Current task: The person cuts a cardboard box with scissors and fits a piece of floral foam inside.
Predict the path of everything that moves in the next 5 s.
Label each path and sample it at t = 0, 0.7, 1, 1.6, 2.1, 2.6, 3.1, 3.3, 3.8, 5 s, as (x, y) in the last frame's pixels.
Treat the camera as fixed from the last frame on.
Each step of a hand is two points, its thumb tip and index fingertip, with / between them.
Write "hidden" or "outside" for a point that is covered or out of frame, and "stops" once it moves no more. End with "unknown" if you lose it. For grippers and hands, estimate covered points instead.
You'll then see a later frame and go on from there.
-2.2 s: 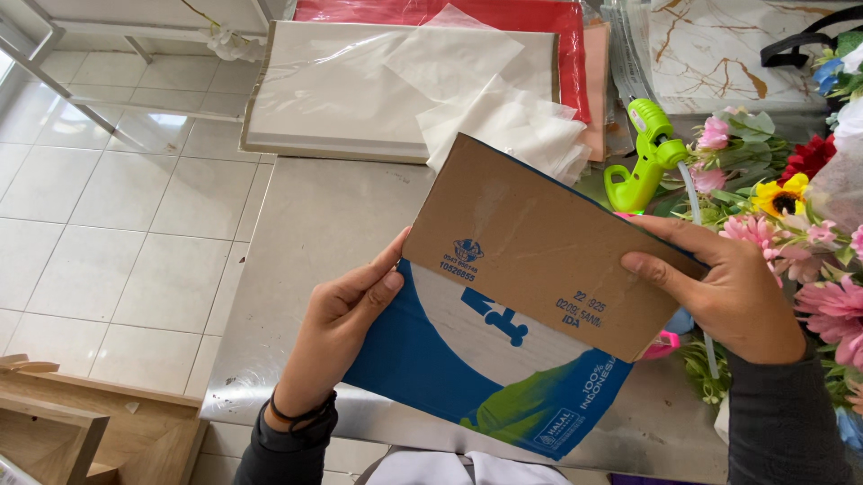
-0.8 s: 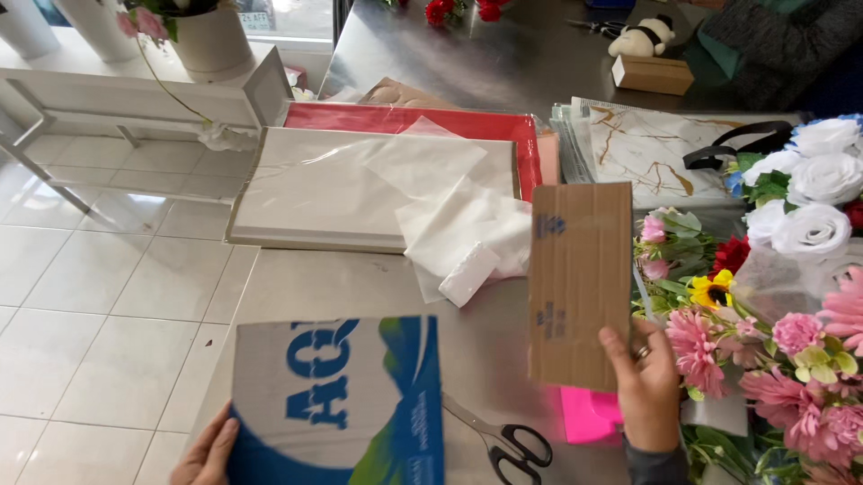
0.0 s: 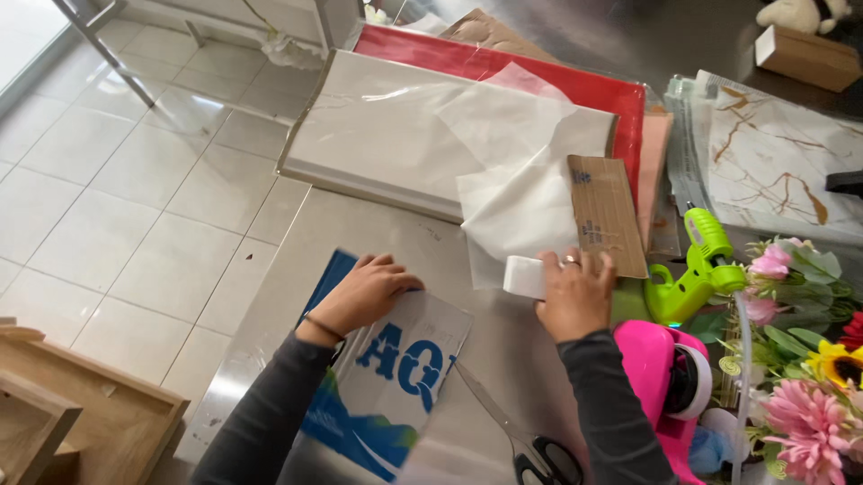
blue and white printed cardboard sheet with brown back: (380, 364) (424, 332) (423, 322) (438, 413) (419, 404) (428, 372) (430, 379) (409, 389) (408, 425) (411, 371)
white foam block: (531, 278) (553, 345) (481, 314) (408, 334) (420, 406) (384, 411) (376, 427) (348, 419) (399, 316) (555, 342)
left hand: (404, 288)/(416, 291) (328, 382)/(352, 371) (358, 312)/(315, 283) (386, 338)/(397, 298) (345, 376)/(383, 347) (320, 412)/(367, 364) (313, 464)/(342, 373) (281, 454)/(321, 361) (378, 297)/(401, 290) (356, 283)/(366, 295)
right hand: (542, 299)/(544, 264) (545, 375)/(578, 323) (500, 344)/(502, 290) (430, 357)/(430, 316) (446, 419)/(448, 418) (425, 427)/(440, 421) outside/(419, 447) (434, 472)/(492, 377) (422, 361)/(448, 304) (567, 379)/(602, 357)

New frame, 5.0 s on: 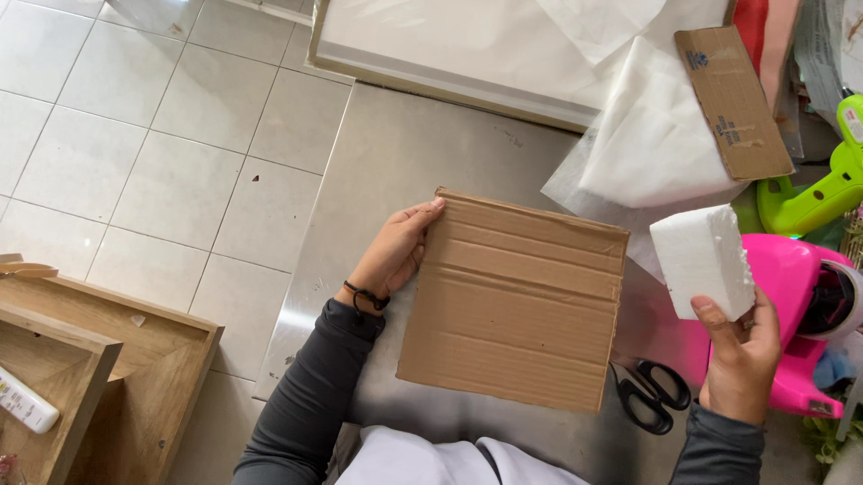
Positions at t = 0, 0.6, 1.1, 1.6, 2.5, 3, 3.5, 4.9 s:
blue and white printed cardboard sheet with brown back: (514, 299) (533, 349) (531, 353) (553, 355) (506, 307) (489, 297) (535, 313) (496, 273)
white foam block: (703, 261) (541, 270) (543, 271) (548, 289) (449, 244) (423, 239) (442, 253) (526, 356)
left hand: (441, 201)/(452, 214) (475, 214)/(522, 222) (506, 235)/(524, 229) (536, 311)/(527, 241) (415, 237)/(427, 230) (393, 235)/(403, 242) (399, 246)/(419, 226) (497, 365)/(494, 331)
right hand: (700, 301)/(738, 276) (548, 311)/(590, 256) (549, 311)/(591, 259) (561, 319)/(606, 292) (546, 323)/(569, 275) (560, 336)/(570, 305) (650, 386)/(672, 352) (531, 386)/(539, 329)

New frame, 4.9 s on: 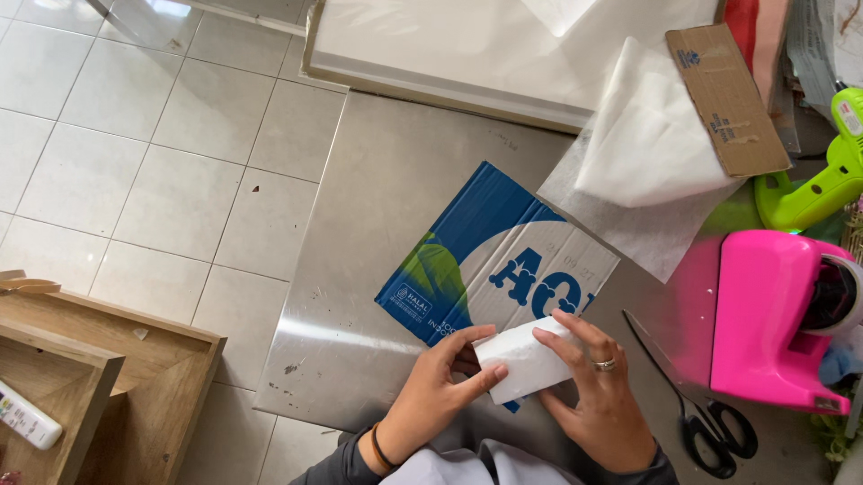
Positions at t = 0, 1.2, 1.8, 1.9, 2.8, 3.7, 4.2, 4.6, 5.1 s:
blue and white printed cardboard sheet with brown back: (496, 276) (527, 305) (535, 317) (535, 318) (544, 317) stops
white foam block: (529, 358) (448, 265) (459, 263) (461, 263) (465, 263) (492, 257) stops
black-handled scissors: (685, 397) (685, 397) (685, 397) (685, 397) (685, 397) (685, 397) (685, 397) (685, 397) (686, 437)
left hand: (499, 368)/(496, 333) (414, 298)/(391, 273) (431, 304)/(412, 268) (431, 303)/(412, 267) (477, 307)/(416, 229) (506, 273)/(483, 235) stops
right hand: (535, 389)/(541, 331) (474, 280)/(445, 237) (484, 283)/(459, 234) (484, 284)/(460, 237) (485, 282)/(461, 237) (534, 284)/(538, 251) (545, 283)/(544, 254) (672, 396)/(691, 372) (674, 461)/(662, 422)

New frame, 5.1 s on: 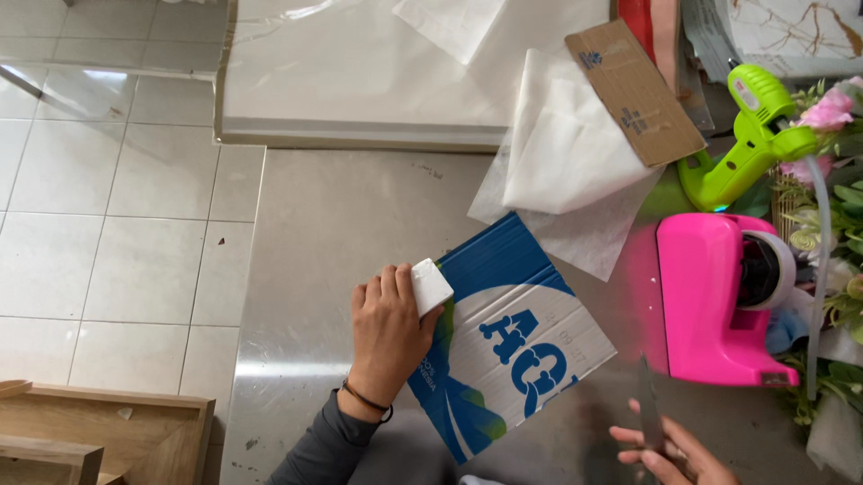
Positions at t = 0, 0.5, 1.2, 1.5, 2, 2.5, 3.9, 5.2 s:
blue and white printed cardboard sheet with brown back: (496, 337) (496, 337) (496, 337) (496, 337) (496, 337) (496, 337) (496, 337) (459, 355)
black-handled scissors: (653, 424) (467, 292) (462, 305) (465, 319) (481, 344) (501, 375) (625, 318) (642, 382)
right hand: (645, 451)/(630, 413) (476, 319)/(464, 281) (477, 334)/(455, 297) (483, 352)/(465, 309) (501, 383)/(481, 335) (521, 418)/(500, 366) (630, 343)/(625, 307) (467, 345)/(461, 307)

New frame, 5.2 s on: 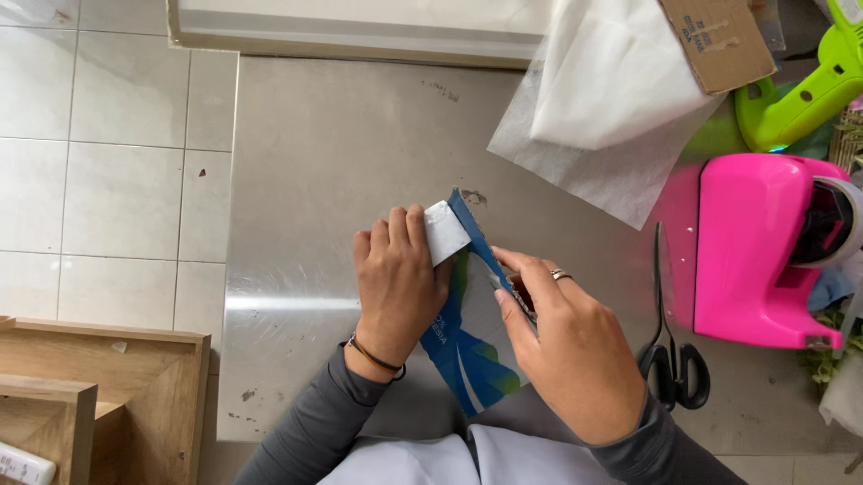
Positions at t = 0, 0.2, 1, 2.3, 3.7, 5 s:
blue and white printed cardboard sheet with brown back: (479, 303) (479, 306) (479, 328) (520, 328) (533, 336) (547, 323)
white foam block: (442, 232) (435, 233) (412, 247) (497, 221) (506, 230) (517, 230)
black-handled scissors: (667, 334) (667, 334) (667, 334) (667, 334) (667, 334) (573, 297)
left hand: (450, 251)/(417, 214) (442, 254)/(410, 180) (408, 249)/(376, 232) (520, 228)/(452, 193) (499, 221)/(510, 194) (531, 231)/(504, 206)
right hand: (500, 297)/(494, 254) (495, 297)/(494, 248) (500, 303)/(492, 268) (560, 288)/(567, 270) (494, 257)/(520, 194) (569, 312)/(564, 242)

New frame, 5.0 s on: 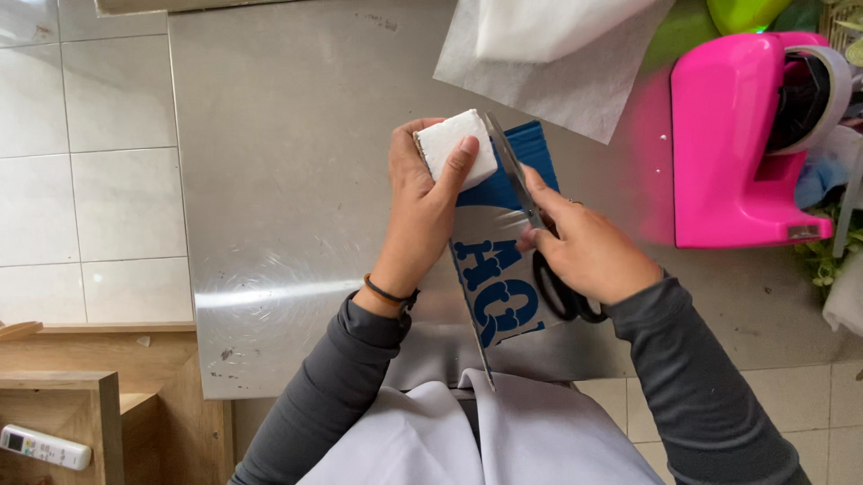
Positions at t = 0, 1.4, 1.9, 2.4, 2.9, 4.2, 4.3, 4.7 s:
black-handled scissors: (534, 220) (513, 272) (551, 374) (638, 234) (653, 252) stops
right hand: (530, 235)/(522, 166) (545, 356)/(527, 268) (583, 443)/(563, 362) (642, 249)/(650, 208) (538, 190)/(566, 162) (498, 224)/(558, 170) (502, 224)/(550, 169) (494, 198)/(500, 179)

